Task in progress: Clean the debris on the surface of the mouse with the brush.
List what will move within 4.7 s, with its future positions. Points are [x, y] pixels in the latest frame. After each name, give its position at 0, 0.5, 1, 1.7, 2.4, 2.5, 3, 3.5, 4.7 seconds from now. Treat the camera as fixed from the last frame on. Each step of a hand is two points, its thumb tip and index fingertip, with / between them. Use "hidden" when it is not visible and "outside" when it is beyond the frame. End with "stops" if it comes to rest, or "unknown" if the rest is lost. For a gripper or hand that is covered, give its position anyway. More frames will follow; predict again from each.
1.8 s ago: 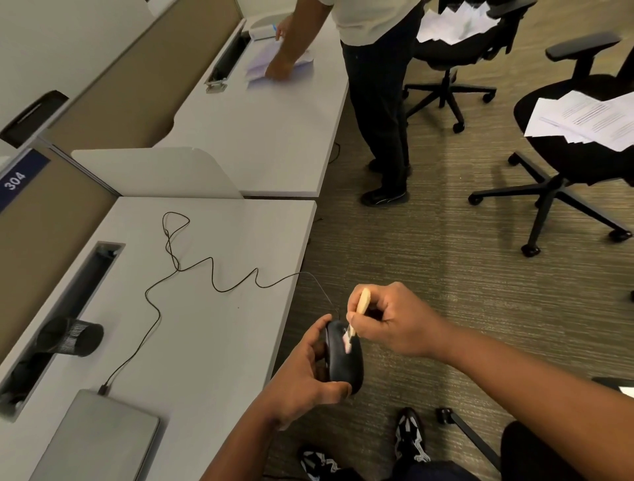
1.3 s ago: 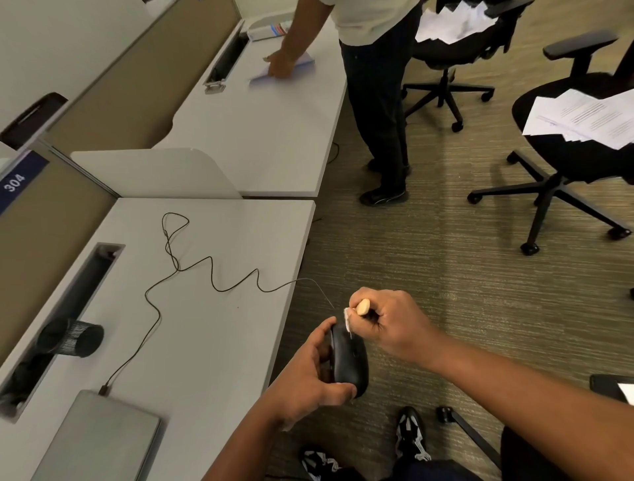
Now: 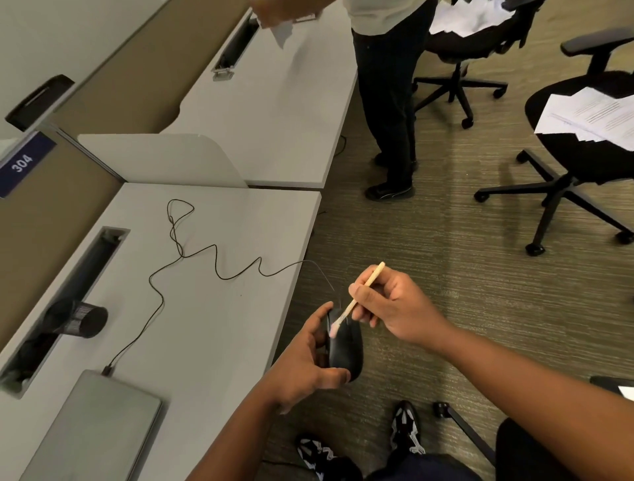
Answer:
black wired computer mouse: [346, 345] [343, 336] [341, 331] [334, 330] [333, 333] [333, 338] [330, 337] [330, 329] [341, 340]
small wooden-handled brush: [358, 299] [362, 287] [361, 287] [368, 292] [363, 287] [359, 304] [359, 281] [352, 305] [358, 277]
left hand: [349, 382]/[336, 306] [346, 374]/[332, 303] [348, 373]/[329, 294] [342, 366]/[327, 293] [343, 373]/[328, 297] [341, 371]/[327, 297] [340, 378]/[326, 301] [339, 377]/[329, 300] [345, 388]/[343, 304]
right hand: [347, 287]/[353, 292] [358, 282]/[355, 280] [360, 285]/[352, 278] [368, 295]/[360, 289] [361, 293]/[354, 286] [362, 300]/[352, 295] [357, 279]/[353, 281] [345, 291]/[347, 299] [353, 270]/[350, 275]

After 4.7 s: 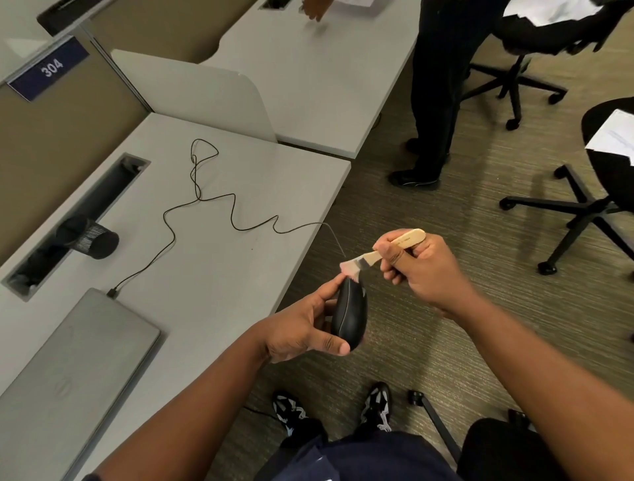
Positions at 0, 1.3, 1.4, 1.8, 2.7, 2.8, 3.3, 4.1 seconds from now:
small wooden-handled brush: [382, 253] [389, 264] [383, 282] [375, 286] [372, 300] [377, 282] [378, 282] [382, 270]
left hand: [346, 356]/[358, 277] [348, 354]/[354, 280] [348, 351]/[352, 279] [353, 357]/[357, 283] [352, 352]/[354, 277] [354, 353]/[356, 279] [348, 341]/[350, 270] [342, 334]/[352, 271]
right hand: [379, 244]/[375, 249] [384, 261]/[379, 267] [380, 277]/[374, 284] [372, 290]/[364, 290] [375, 298]/[363, 297] [376, 287]/[364, 284] [381, 280]/[370, 278] [384, 261]/[377, 263]

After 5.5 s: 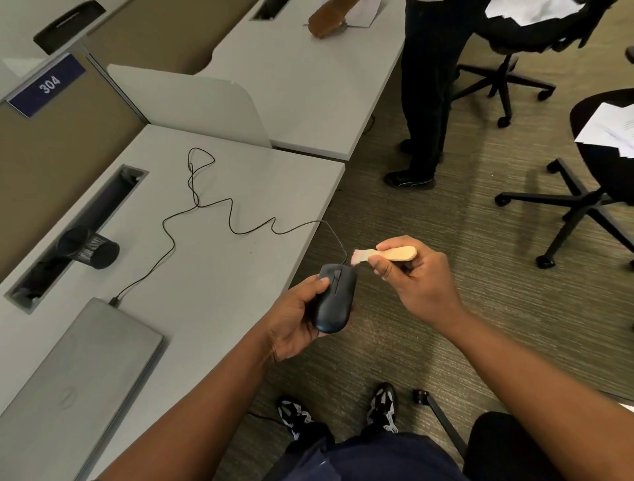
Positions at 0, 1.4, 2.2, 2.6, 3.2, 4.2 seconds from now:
black wired computer mouse: [335, 298] [341, 305] [344, 308] [344, 308] [342, 309] [341, 312]
small wooden-handled brush: [383, 255] [369, 254] [368, 265] [365, 262] [369, 261] [366, 266]
left hand: [331, 283]/[342, 283] [337, 286]/[348, 282] [343, 317]/[347, 286] [346, 321]/[350, 283] [342, 323]/[344, 289] [343, 328]/[347, 287]
right hand: [374, 256]/[376, 252] [359, 248]/[366, 254] [355, 258]/[361, 263] [354, 260]/[360, 267] [356, 253]/[360, 261] [361, 258]/[360, 263]

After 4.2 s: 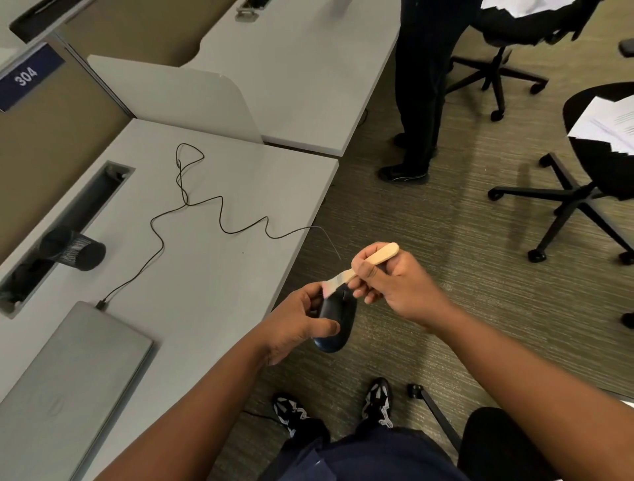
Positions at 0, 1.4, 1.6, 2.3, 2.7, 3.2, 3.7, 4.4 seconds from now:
black wired computer mouse: [336, 315] [326, 300] [325, 296] [314, 300] [311, 299] [313, 297] [312, 289] [305, 278]
small wooden-handled brush: [361, 269] [387, 273] [393, 260] [376, 260] [370, 263] [362, 270] [352, 283] [346, 286]
left hand: [338, 332]/[341, 288] [324, 315]/[326, 266] [324, 304]/[327, 262] [310, 271]/[328, 276] [307, 268]/[329, 270] [310, 267]/[332, 271] [302, 262]/[320, 270] [298, 253]/[311, 265]
right hand: [356, 260]/[355, 265] [383, 265]/[378, 270] [389, 255]/[383, 256] [370, 257]/[365, 257] [370, 258]/[360, 260] [366, 259]/[359, 260] [348, 284]/[341, 284] [341, 293]/[334, 293]

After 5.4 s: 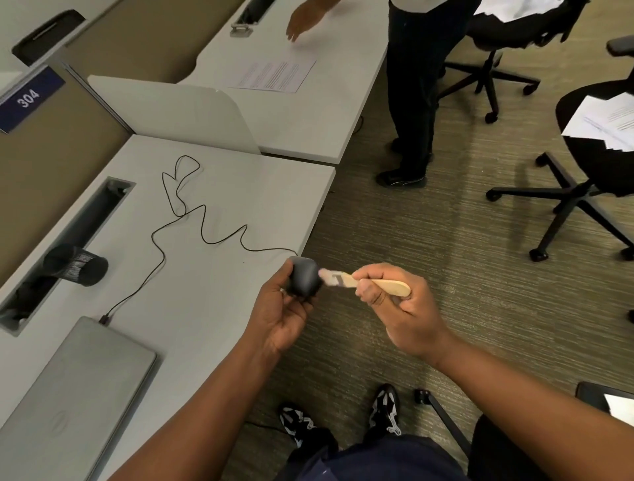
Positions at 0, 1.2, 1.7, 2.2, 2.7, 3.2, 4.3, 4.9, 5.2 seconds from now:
black wired computer mouse: [304, 277] [305, 272] [305, 270] [306, 273] [308, 272] [317, 278] [312, 279] [310, 290] [315, 289]
small wooden-handled brush: [365, 284] [340, 296] [356, 289] [370, 269] [341, 291] [365, 269] [364, 274] [370, 265] [360, 264]
left hand: [298, 263]/[301, 268] [293, 260]/[296, 266] [292, 258]/[291, 264] [293, 262]/[293, 265] [295, 264]/[288, 267] [307, 265]/[308, 266] [308, 269]/[308, 266] [321, 284]/[316, 274] [322, 287]/[319, 277]
right hand: [362, 281]/[351, 275] [341, 296]/[332, 288] [354, 288]/[344, 280] [365, 268]/[356, 265] [338, 288]/[329, 288] [362, 264]/[355, 261] [359, 270]/[352, 270] [364, 269]/[366, 265] [358, 269]/[352, 262]

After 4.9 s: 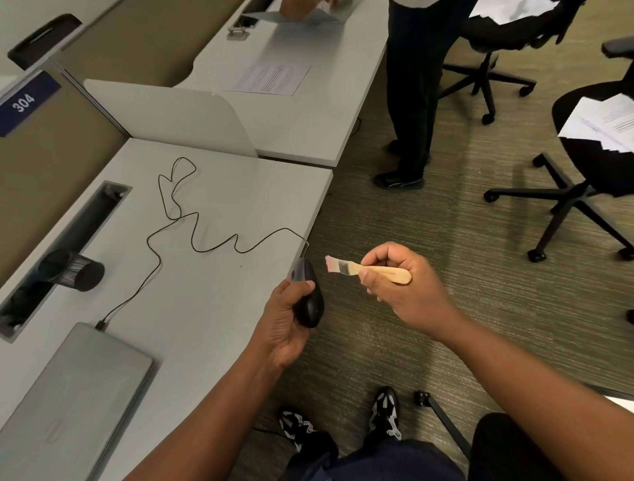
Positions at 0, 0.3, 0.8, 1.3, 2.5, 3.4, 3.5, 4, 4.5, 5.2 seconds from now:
black wired computer mouse: [307, 295] [313, 294] [312, 283] [316, 283] [313, 280] [308, 279] [309, 280] [308, 282] [315, 293] [306, 288]
small wooden-handled brush: [368, 270] [357, 268] [350, 281] [348, 262] [355, 257] [368, 260] [361, 257] [359, 248] [365, 258] [370, 264]
left hand: [318, 289]/[313, 279] [319, 292]/[316, 281] [308, 283]/[316, 282] [306, 277]/[314, 276] [310, 276]/[317, 269] [305, 281]/[311, 271] [308, 281]/[312, 271] [304, 284]/[309, 272] [311, 295]/[314, 286] [303, 289]/[314, 278]
right hand: [361, 273]/[364, 269] [356, 274]/[349, 266] [349, 283]/[340, 281] [351, 271]/[339, 258] [358, 257]/[348, 248] [365, 264]/[357, 256] [362, 262]/[351, 250] [362, 252]/[351, 240] [367, 255]/[356, 251] [372, 260]/[359, 259]

